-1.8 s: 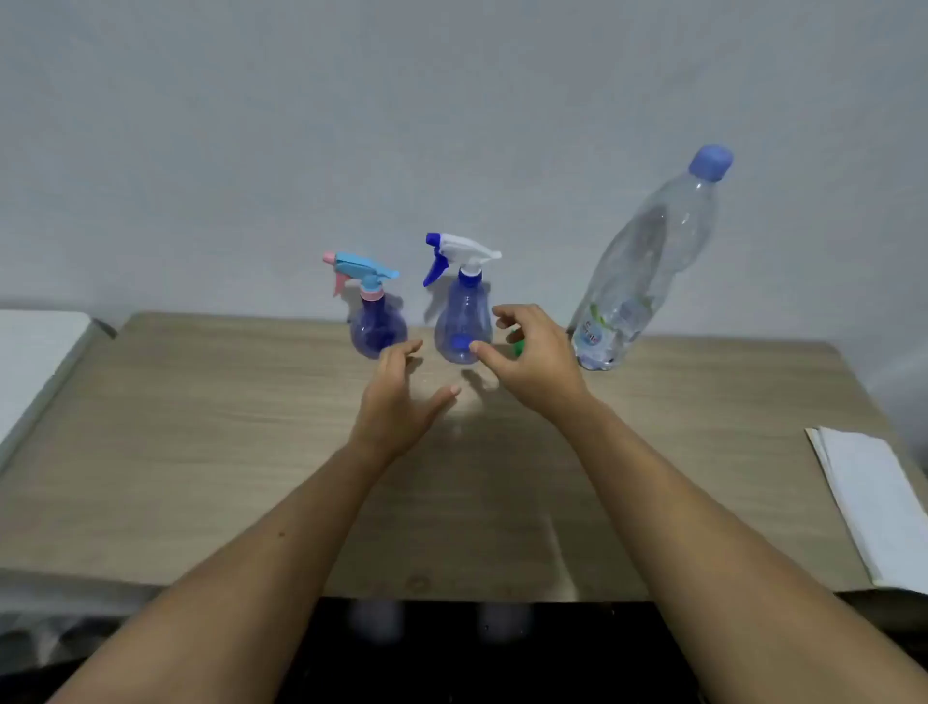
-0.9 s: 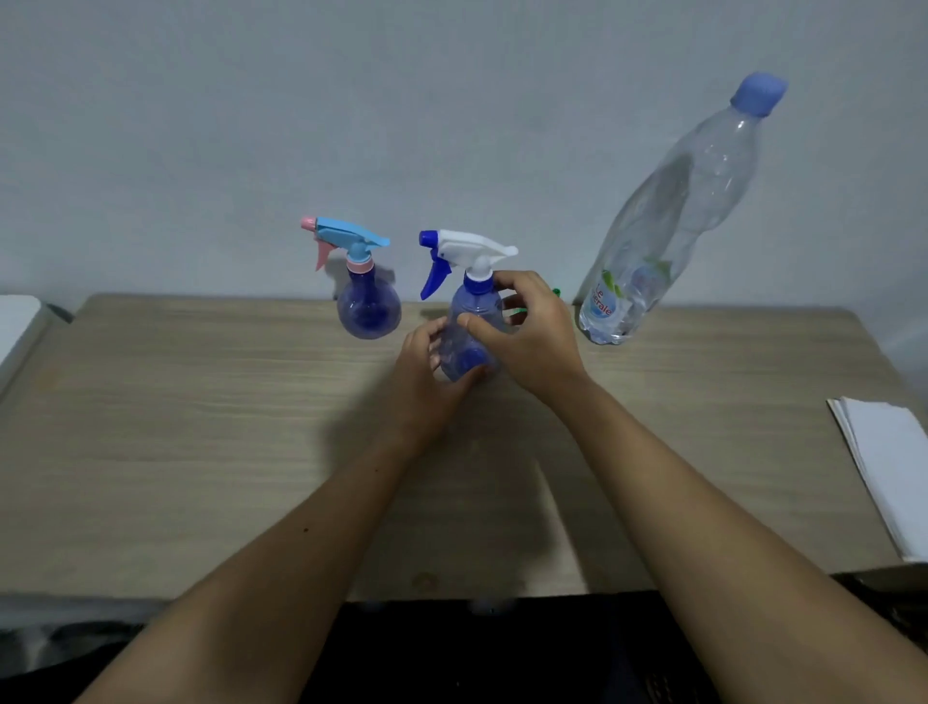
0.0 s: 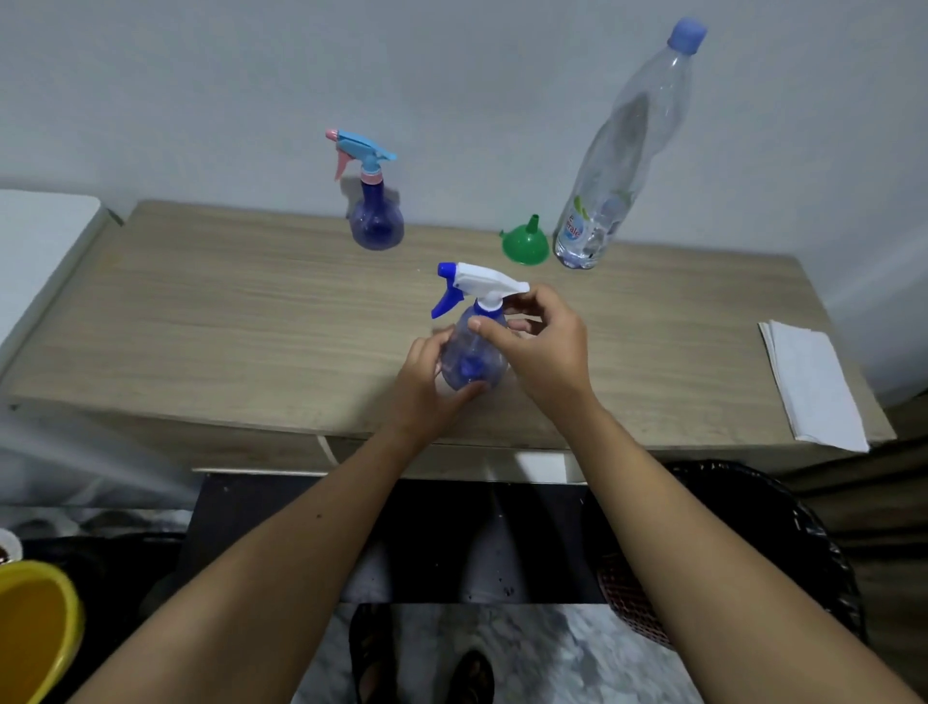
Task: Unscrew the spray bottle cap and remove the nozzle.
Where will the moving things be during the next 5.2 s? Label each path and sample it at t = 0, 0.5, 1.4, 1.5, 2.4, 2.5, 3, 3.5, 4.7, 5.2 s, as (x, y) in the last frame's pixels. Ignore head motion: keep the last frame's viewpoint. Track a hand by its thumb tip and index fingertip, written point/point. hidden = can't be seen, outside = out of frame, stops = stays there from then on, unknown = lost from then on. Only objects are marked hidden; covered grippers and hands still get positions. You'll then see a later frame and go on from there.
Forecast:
white and blue spray nozzle with tube: (483, 284) (487, 284) (503, 299) (496, 299) (498, 297) (501, 294) (500, 294) (518, 254) (546, 326) (540, 351)
right hand: (475, 322)/(500, 298) (476, 320)/(500, 298) (515, 327)/(505, 299) (498, 323)/(508, 294) (487, 326)/(508, 293) (503, 332)/(509, 298) (502, 332)/(508, 295) (512, 294)/(521, 260) (544, 350)/(561, 346) (535, 367)/(558, 365)

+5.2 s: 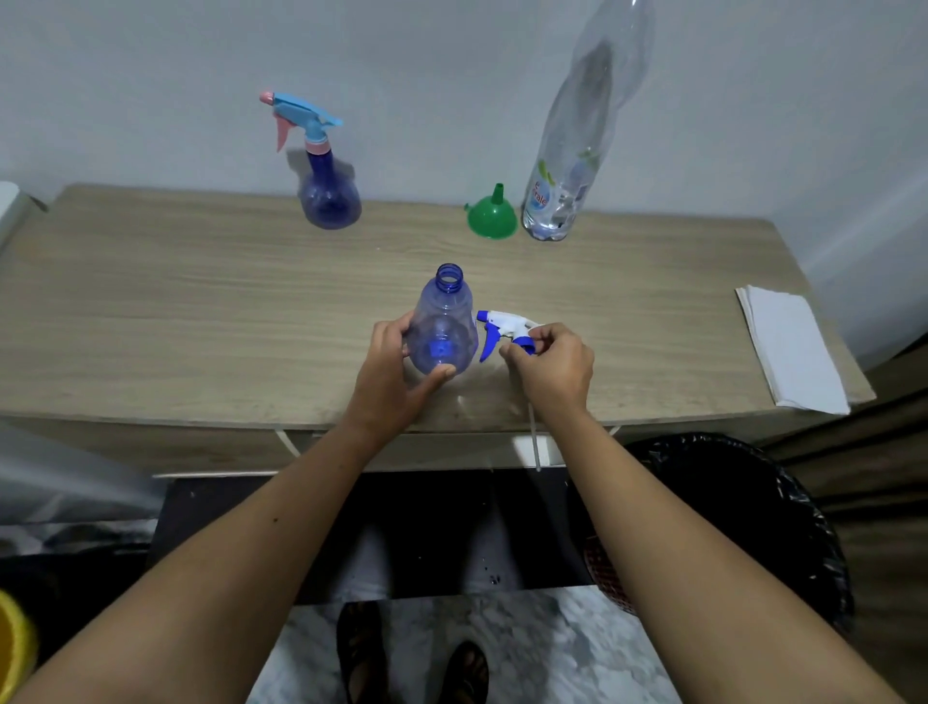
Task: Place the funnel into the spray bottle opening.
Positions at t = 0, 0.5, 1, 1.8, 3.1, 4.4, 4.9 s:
translucent blue spray bottle body: (442, 325) (441, 324) (437, 310) (435, 307) (438, 322) stops
green funnel: (492, 215) (492, 215) (492, 215) (475, 218) (501, 216) (441, 235) (444, 236)
left hand: (453, 369)/(421, 325) (451, 365)/(418, 317) (440, 359)/(402, 306) (445, 353)/(400, 304) (444, 367)/(409, 315) stops
right hand: (505, 344)/(529, 341) (511, 295)/(538, 288) (466, 235)/(513, 194) (466, 233)/(495, 204) (482, 250)/(506, 195) (408, 275)/(427, 203) (407, 270)/(434, 202)

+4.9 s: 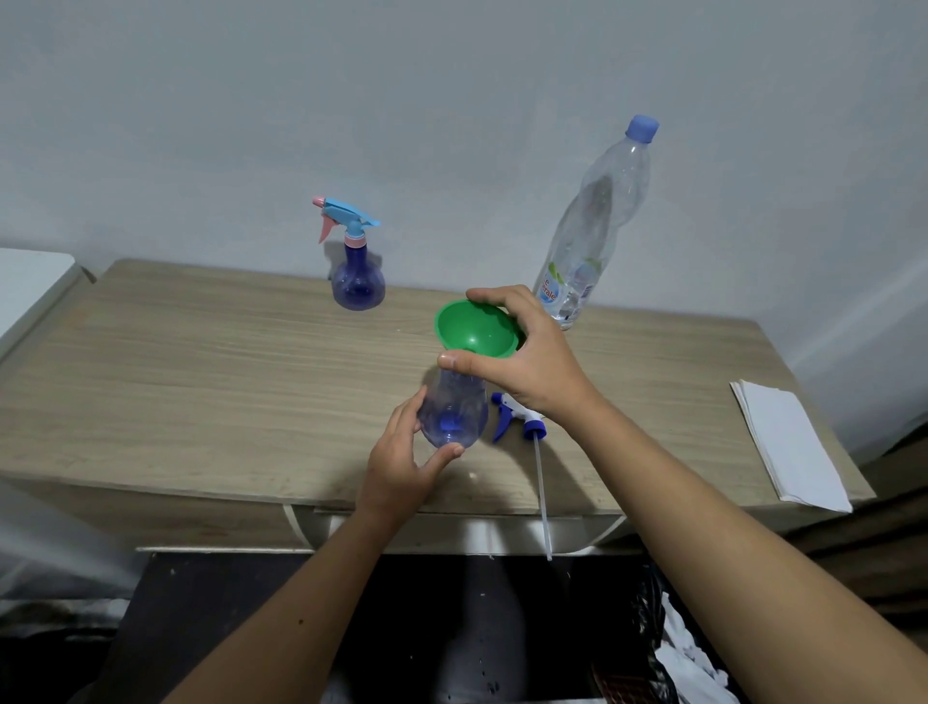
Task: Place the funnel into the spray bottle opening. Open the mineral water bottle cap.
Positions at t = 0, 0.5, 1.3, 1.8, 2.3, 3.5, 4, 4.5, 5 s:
large clear mineral water bottle: (593, 229) (593, 229) (593, 229) (593, 229) (616, 227) (693, 374) (675, 375) stops
light blue bottle cap: (641, 129) (641, 129) (641, 129) (641, 129) (660, 133) (796, 275) (833, 270) stops
left hand: (460, 446)/(425, 391) (465, 450)/(411, 388) (608, 363)/(571, 329) (612, 276)/(546, 238) (623, 284)/(567, 252) (686, 446)/(638, 377) (678, 445)/(637, 378) stops
right hand: (443, 359)/(466, 299) (445, 360)/(472, 287) (627, 284)/(646, 253) (600, 206)/(648, 170) (615, 210)/(661, 167) (708, 371)/(770, 306) (782, 269)/(809, 266) (776, 277)/(808, 273) (785, 275)/(802, 260)

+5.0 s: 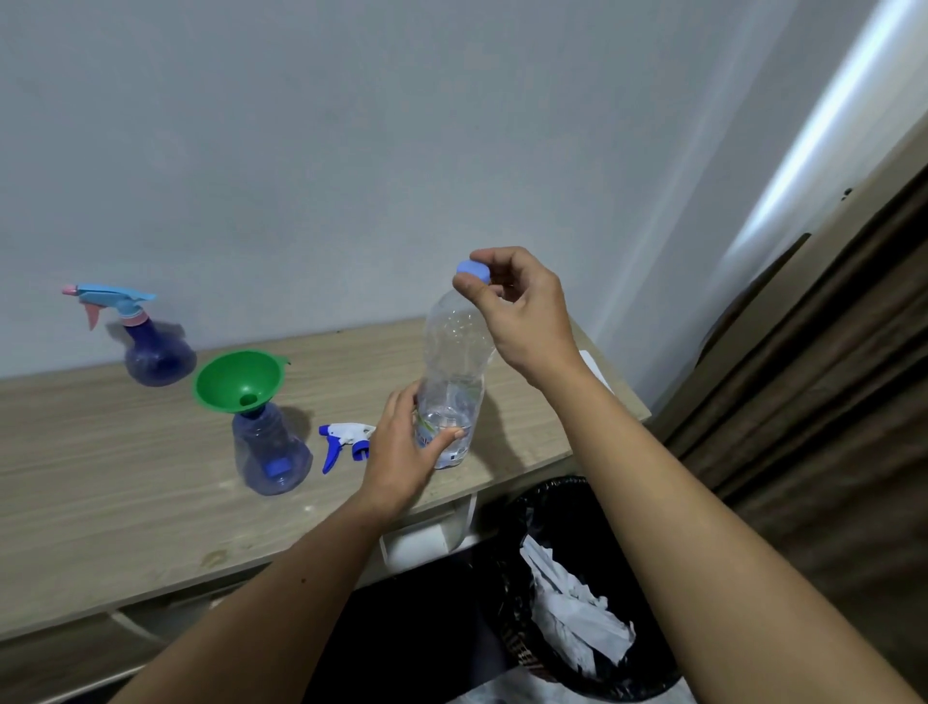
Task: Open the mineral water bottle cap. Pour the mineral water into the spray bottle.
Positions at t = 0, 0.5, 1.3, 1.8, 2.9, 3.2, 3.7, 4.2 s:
large clear mineral water bottle: (455, 369) (453, 368) (453, 363) (455, 356) (443, 357) (419, 361) (396, 353) (374, 336)
light blue bottle cap: (473, 273) (465, 272) (535, 331) (500, 447) hidden hidden hidden (466, 456)
left hand: (464, 428)/(428, 382) (461, 429)/(423, 381) (458, 431)/(424, 382) (455, 433)/(422, 385) (280, 478)/(240, 463) (286, 452)/(243, 407) (283, 451)/(249, 412) (283, 452)/(251, 415)
right hand: (460, 278)/(473, 263) (463, 283)/(470, 257) (529, 347)/(535, 321) (491, 463)/(502, 440) (396, 397)/(450, 351) (377, 395)/(422, 350) (359, 376)/(396, 340) (369, 378)/(373, 311)

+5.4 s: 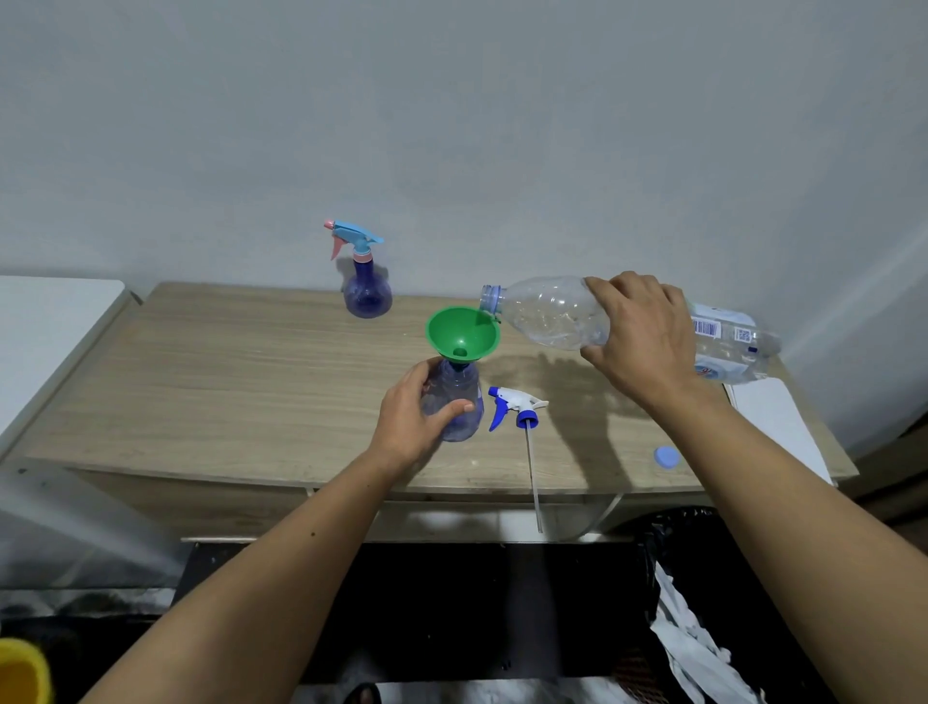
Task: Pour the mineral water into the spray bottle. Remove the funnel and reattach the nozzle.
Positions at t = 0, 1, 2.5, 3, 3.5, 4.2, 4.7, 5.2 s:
large clear mineral water bottle: (626, 328) (643, 316) (613, 329) (627, 333) (631, 325) stops
right hand: (591, 342)/(596, 284) (612, 341)/(598, 279) (577, 338)/(622, 312) (584, 346)/(662, 329) (546, 340)/(635, 298) (488, 353)/(487, 348) (492, 350)/(487, 340) (519, 331)/(511, 322)

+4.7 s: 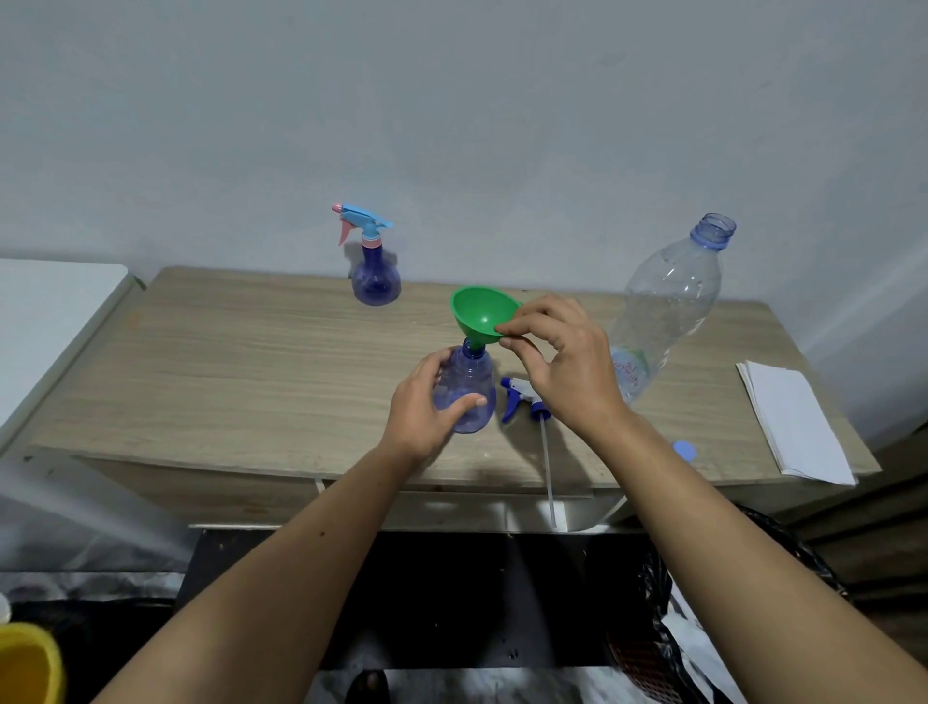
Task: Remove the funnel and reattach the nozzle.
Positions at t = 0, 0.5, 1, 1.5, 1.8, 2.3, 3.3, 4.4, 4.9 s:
white and blue spray nozzle with tube: (523, 390) (523, 390) (523, 390) (523, 390) (523, 390) (523, 390) (530, 394) (518, 178) (485, 211)
green funnel: (484, 315) (499, 311) (507, 327) (497, 338) (494, 340) (467, 338) stops
right hand: (509, 340)/(505, 330) (538, 321)/(529, 312) (532, 348)/(530, 342) (531, 356)/(527, 349) (531, 353)/(526, 347) (526, 363)/(533, 350) (527, 408)/(542, 414) (530, 232)/(531, 219) (495, 254)/(494, 243)

